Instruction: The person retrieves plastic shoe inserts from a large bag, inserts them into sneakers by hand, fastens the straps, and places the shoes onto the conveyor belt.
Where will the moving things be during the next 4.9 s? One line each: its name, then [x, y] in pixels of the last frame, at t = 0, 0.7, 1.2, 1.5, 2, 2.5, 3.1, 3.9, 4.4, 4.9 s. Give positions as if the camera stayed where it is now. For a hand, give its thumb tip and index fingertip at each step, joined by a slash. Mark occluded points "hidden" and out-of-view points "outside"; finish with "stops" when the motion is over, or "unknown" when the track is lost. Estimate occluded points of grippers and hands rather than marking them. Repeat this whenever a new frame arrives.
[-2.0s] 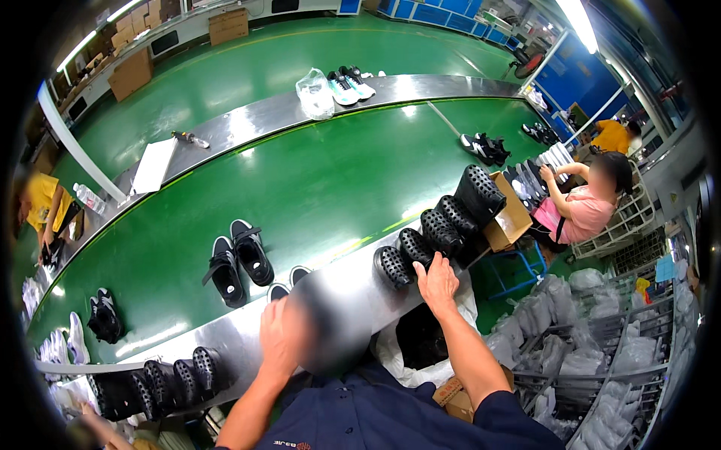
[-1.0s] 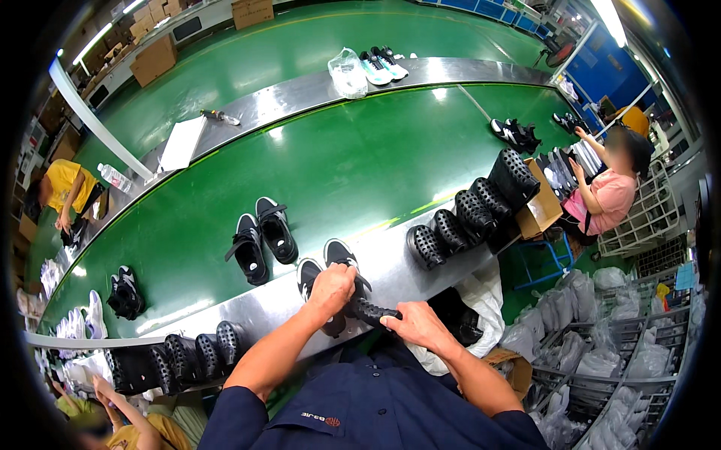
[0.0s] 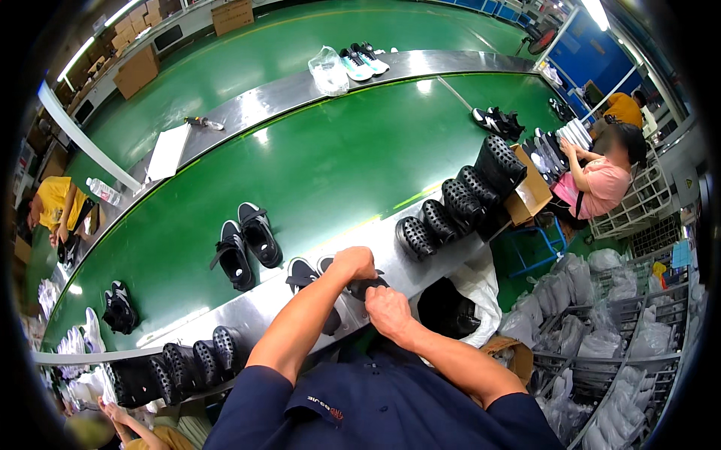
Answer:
black and white strap sneaker: [351, 281] [351, 265] [359, 278] [364, 261] [363, 261] [360, 262] [365, 271] [344, 281] stops
black perforated shoe insert: [365, 289] [372, 289] [377, 289] [378, 272] hidden hidden hidden hidden hidden hidden
black perforated shoe insert: hidden hidden hidden hidden hidden hidden [203, 363] [201, 369] [311, 338] [337, 323]
left hand: [372, 276]/[367, 269] [356, 288]/[349, 273] [354, 272]/[348, 271] [371, 271]/[366, 268] [366, 287]/[349, 252] [362, 289]/[347, 254] [338, 326]/[325, 314] [221, 378]/[205, 381] [308, 329]/[292, 318] [318, 293]/[312, 292]
right hand: [372, 302]/[373, 298] [367, 292]/[378, 287] [384, 293]/[398, 293] [373, 292]/[383, 285] [373, 284]/[381, 275] [372, 286]/[374, 278] [379, 283]/[385, 273] [358, 318]/[365, 313] [321, 332]/[318, 333] [351, 331]/[369, 321]

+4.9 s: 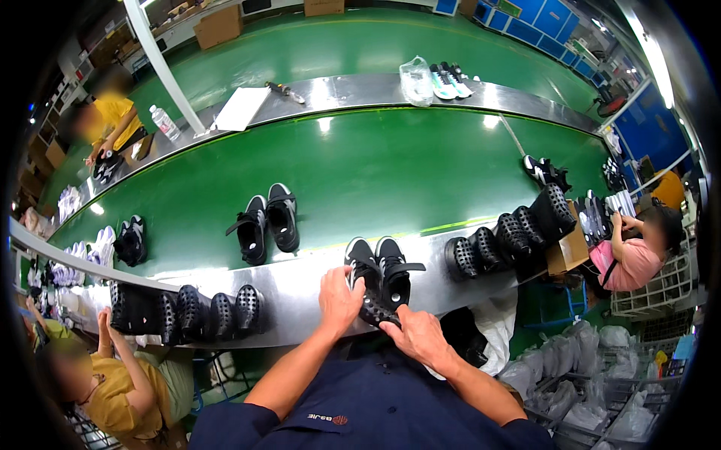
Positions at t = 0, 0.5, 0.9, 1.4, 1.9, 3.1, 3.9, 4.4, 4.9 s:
black and white strap sneaker: [363, 271] [352, 276] [357, 280] [357, 282] [349, 283] [338, 307] [342, 319] stops
black perforated shoe insert: [377, 313] [359, 295] hidden hidden hidden hidden hidden hidden hidden
left hand: [361, 282]/[355, 279] [358, 281]/[358, 280] [353, 297]/[339, 270] [347, 299]/[337, 282] [341, 298]/[335, 279] [314, 310]/[318, 278] [316, 311]/[337, 281] [307, 314]/[320, 280] [315, 314]/[334, 283]
right hand: [383, 326]/[402, 322] [367, 302]/[369, 297] [371, 299]/[381, 284] [361, 295]/[374, 277] [351, 287]/[349, 277] [361, 322]/[361, 318] [349, 315]/[354, 313] [350, 296]/[354, 292] [348, 323]/[354, 315]

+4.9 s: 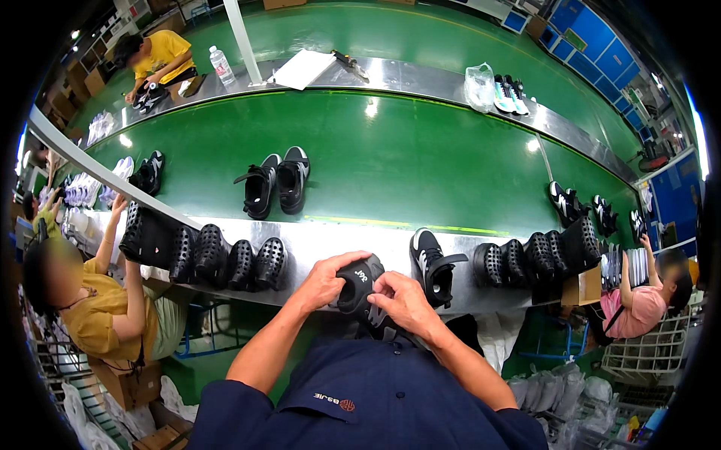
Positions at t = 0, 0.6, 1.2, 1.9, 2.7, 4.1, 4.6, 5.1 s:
black and white strap sneaker: [365, 292] [371, 293] [369, 296] [368, 297] [377, 303] [370, 259] stops
left hand: [338, 283]/[366, 255] [349, 275]/[382, 255] [348, 279]/[380, 258] [350, 278]/[378, 257] [353, 281]/[392, 262] [356, 276]/[351, 273] [367, 275]/[366, 267] [400, 285]/[392, 274]
right hand: [371, 298]/[379, 291] [383, 301]/[391, 298] [378, 291]/[383, 281] [370, 295]/[380, 291] [385, 296]/[396, 296] [372, 280]/[386, 281] [379, 280]/[390, 281] [412, 293]/[421, 285]

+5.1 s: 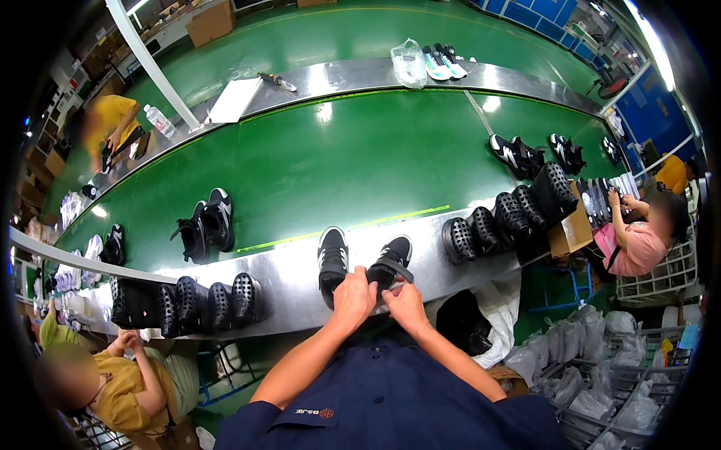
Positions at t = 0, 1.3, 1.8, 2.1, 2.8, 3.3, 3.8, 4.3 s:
black and white strap sneaker: [390, 267] [387, 267] [392, 269] [389, 270] [391, 269] [397, 263] [398, 271] [359, 267]
left hand: [374, 285]/[363, 277] [383, 279]/[372, 288] [382, 283]/[376, 293] [379, 282]/[377, 291] [382, 294]/[379, 297] [395, 290]/[391, 286] [354, 314]/[352, 304] [363, 316]/[362, 293]
right hand: [389, 290]/[397, 279] [412, 266]/[403, 274] [393, 267]/[394, 275] [397, 277]/[398, 283] [402, 287]/[406, 292] [408, 290]/[415, 283] [411, 289]/[417, 285] [377, 284]/[380, 277]

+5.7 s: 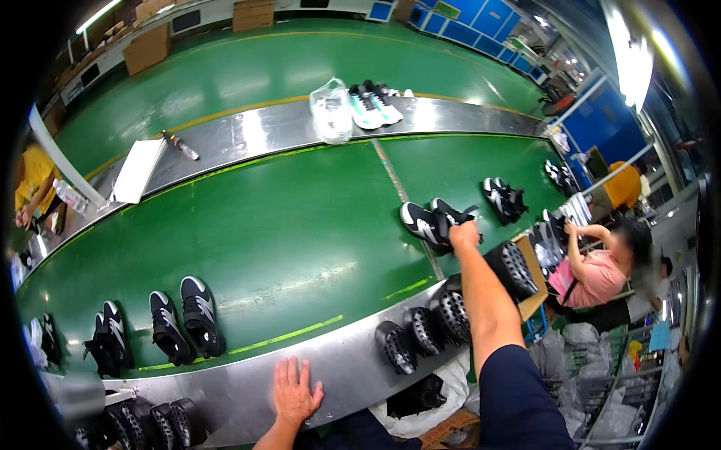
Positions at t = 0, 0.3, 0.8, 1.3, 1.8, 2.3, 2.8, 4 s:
black and white strap sneaker: [453, 219] [452, 216] [314, 296] [296, 372] [302, 367] [320, 373] [332, 360] [323, 370]
black and white strap sneaker: [425, 226] [429, 227] [292, 317] [270, 398] [264, 405] stops
black perforated shoe insert: [424, 330] [424, 330] [424, 330] [424, 330] [427, 333] [337, 386] hidden hidden
left hand: [320, 386]/[307, 364] [321, 389]/[309, 367] [309, 381]/[296, 360] [258, 389]/[245, 377] [303, 370]/[291, 363] [326, 372]/[320, 368] [332, 386]/[313, 348] [179, 437]/[164, 438]
right hand: [458, 229]/[467, 228] [447, 226]/[452, 226] [329, 302]/[342, 286] [374, 376]/[390, 365] [424, 356]/[442, 354] [339, 397]/[354, 392] [344, 383]/[354, 367] [341, 422]/[346, 413]

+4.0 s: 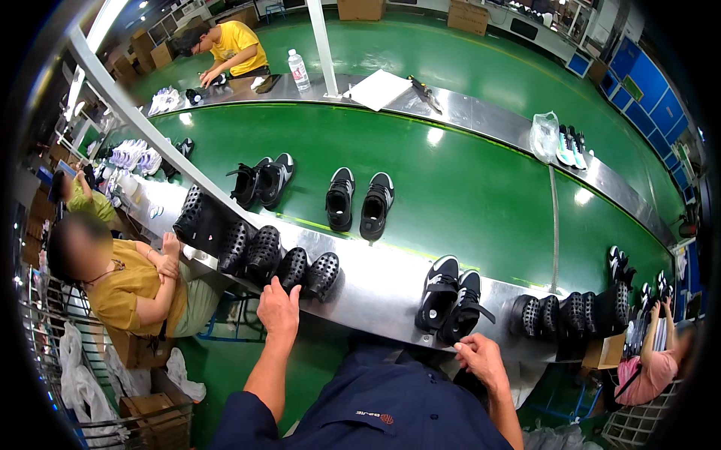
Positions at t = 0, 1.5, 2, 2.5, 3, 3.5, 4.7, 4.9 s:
black and white strap sneaker: [462, 307] [462, 307] [462, 307] [462, 307] [462, 307] [465, 304] [448, 211] [448, 211]
black and white strap sneaker: [437, 294] [445, 283] [434, 281] [430, 287] [428, 283] [430, 284] [418, 203] [418, 203]
black perforated shoe insert: [291, 270] [443, 316] [441, 296] hidden hidden hidden hidden hidden
left hand: [294, 288]/[277, 280] [445, 289]/[443, 272] [432, 290]/[435, 287] [422, 304]/[419, 284] [415, 300]/[410, 286] [422, 335]/[433, 317] [346, 377]/[343, 376] [327, 441]/[324, 443]
right hand: [459, 348]/[461, 347] [445, 336]/[454, 338] [434, 310]/[439, 309] [439, 312]/[452, 304] [428, 297]/[443, 299] [463, 326]/[473, 327] [439, 361]/[445, 345] [418, 348]/[422, 318]

